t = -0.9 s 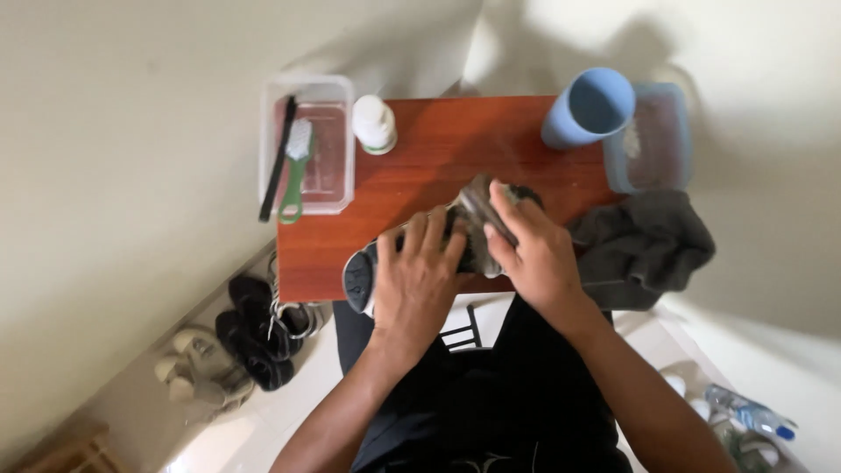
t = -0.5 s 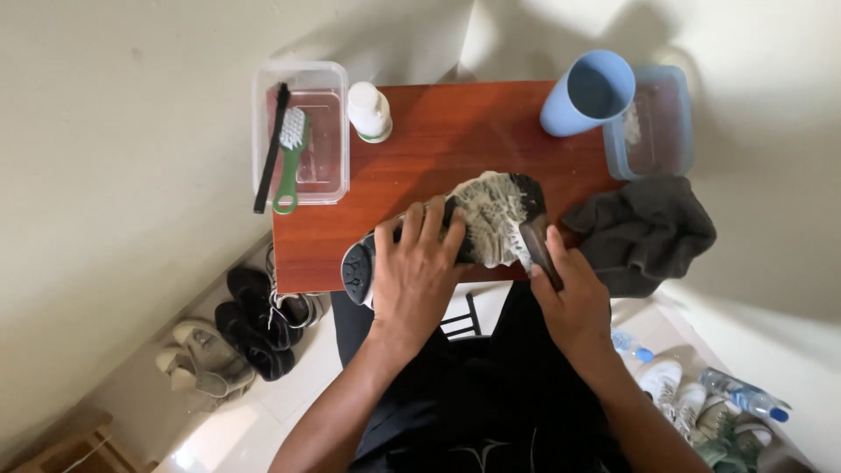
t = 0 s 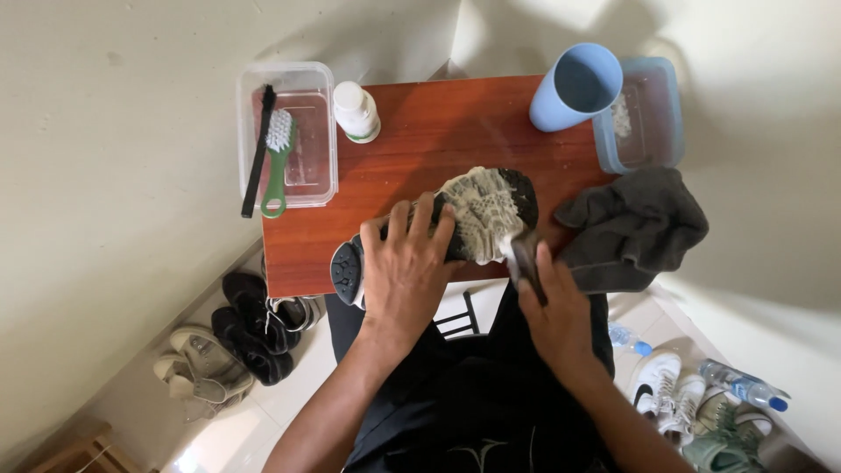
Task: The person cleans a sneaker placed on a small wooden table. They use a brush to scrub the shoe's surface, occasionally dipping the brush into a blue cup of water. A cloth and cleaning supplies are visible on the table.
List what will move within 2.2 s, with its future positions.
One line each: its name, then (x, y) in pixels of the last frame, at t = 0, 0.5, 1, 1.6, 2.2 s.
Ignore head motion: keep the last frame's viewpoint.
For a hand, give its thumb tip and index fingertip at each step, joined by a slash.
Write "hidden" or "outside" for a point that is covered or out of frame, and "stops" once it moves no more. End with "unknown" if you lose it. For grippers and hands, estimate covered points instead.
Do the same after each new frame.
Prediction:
dark-soled sneaker: (436, 235) (438, 234) (438, 237) (435, 240) (402, 279)
brown scrub brush with white bristles: (523, 261) (509, 253) (531, 227) (523, 232) (395, 245)
left hand: (455, 269)/(448, 211) (455, 268)/(448, 212) (456, 269)/(449, 213) (482, 265)/(472, 211) (367, 275)/(344, 234)
right hand: (524, 283)/(540, 245) (511, 270)/(523, 237) (531, 243)/(547, 206) (548, 230)/(532, 238) (451, 165)/(394, 219)

